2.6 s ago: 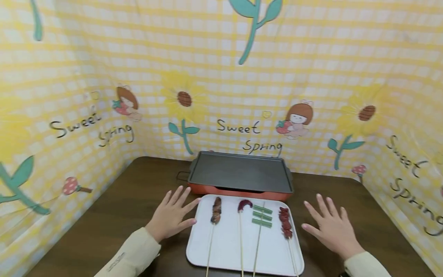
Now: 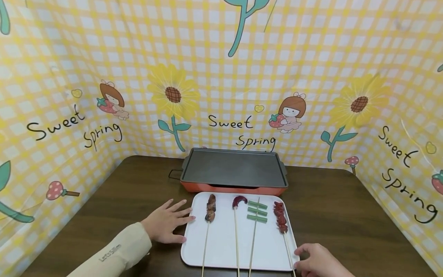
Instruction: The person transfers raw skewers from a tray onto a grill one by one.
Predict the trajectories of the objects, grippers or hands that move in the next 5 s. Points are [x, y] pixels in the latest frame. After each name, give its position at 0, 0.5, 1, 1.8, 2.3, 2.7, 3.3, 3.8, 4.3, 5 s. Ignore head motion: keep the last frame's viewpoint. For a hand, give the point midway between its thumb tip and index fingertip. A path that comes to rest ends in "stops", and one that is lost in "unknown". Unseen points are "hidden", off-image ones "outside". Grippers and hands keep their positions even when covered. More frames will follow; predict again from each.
red meat skewer: [281, 220] [281, 220] [281, 220] [281, 217] [278, 209] [276, 203] [275, 180] [269, 164] [269, 162] [271, 158]
right hand: [285, 259] [279, 262] [284, 262] [285, 263] [285, 255] [283, 249] [274, 218] [268, 199] [265, 193] [266, 185]

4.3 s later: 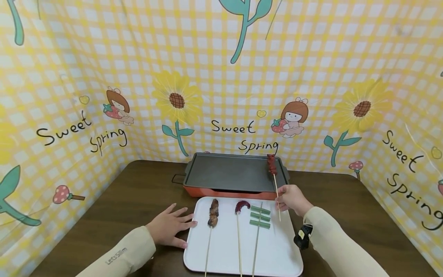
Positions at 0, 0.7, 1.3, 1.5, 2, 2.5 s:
right hand: [267, 197] [268, 189] [267, 192] [267, 192] [270, 193] [266, 213]

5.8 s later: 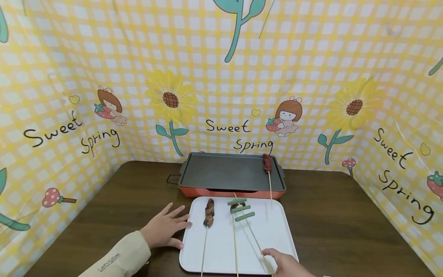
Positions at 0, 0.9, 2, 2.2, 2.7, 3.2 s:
green vegetable skewer: [242, 210] [246, 184] [251, 157] [251, 157] [251, 163] [252, 165]
right hand: [259, 265] [259, 231] [245, 192] [246, 190] [245, 194] [246, 203]

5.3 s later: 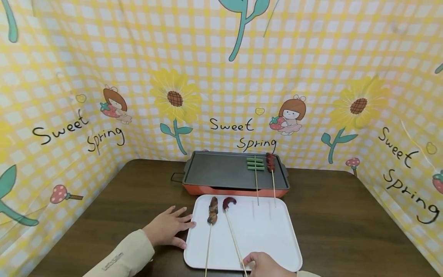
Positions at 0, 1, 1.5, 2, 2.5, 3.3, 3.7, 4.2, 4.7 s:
purple octopus tentacle skewer: [226, 205] [219, 195] [218, 193] [220, 181] [224, 170] [229, 148] [228, 150] [231, 153] [232, 155]
right hand: [240, 272] [241, 264] [247, 264] [243, 244] [241, 228] [231, 197] [228, 198] stops

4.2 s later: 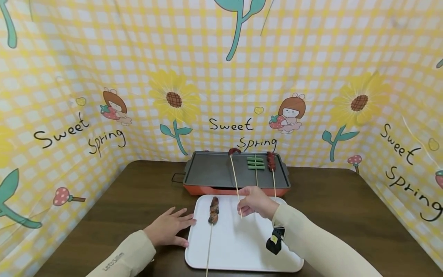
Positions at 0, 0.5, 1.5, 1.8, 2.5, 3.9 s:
right hand: [230, 199] [230, 200] [226, 201] [225, 203] [225, 203] [221, 233]

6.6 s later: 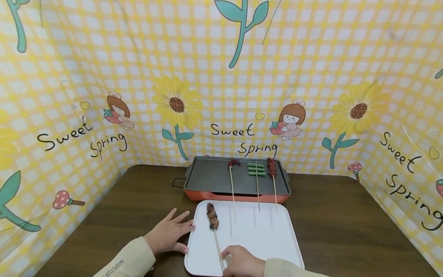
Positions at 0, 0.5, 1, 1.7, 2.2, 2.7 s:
brown meat skewer: hidden [213, 217] [211, 214] [207, 194] [215, 175] [216, 162]

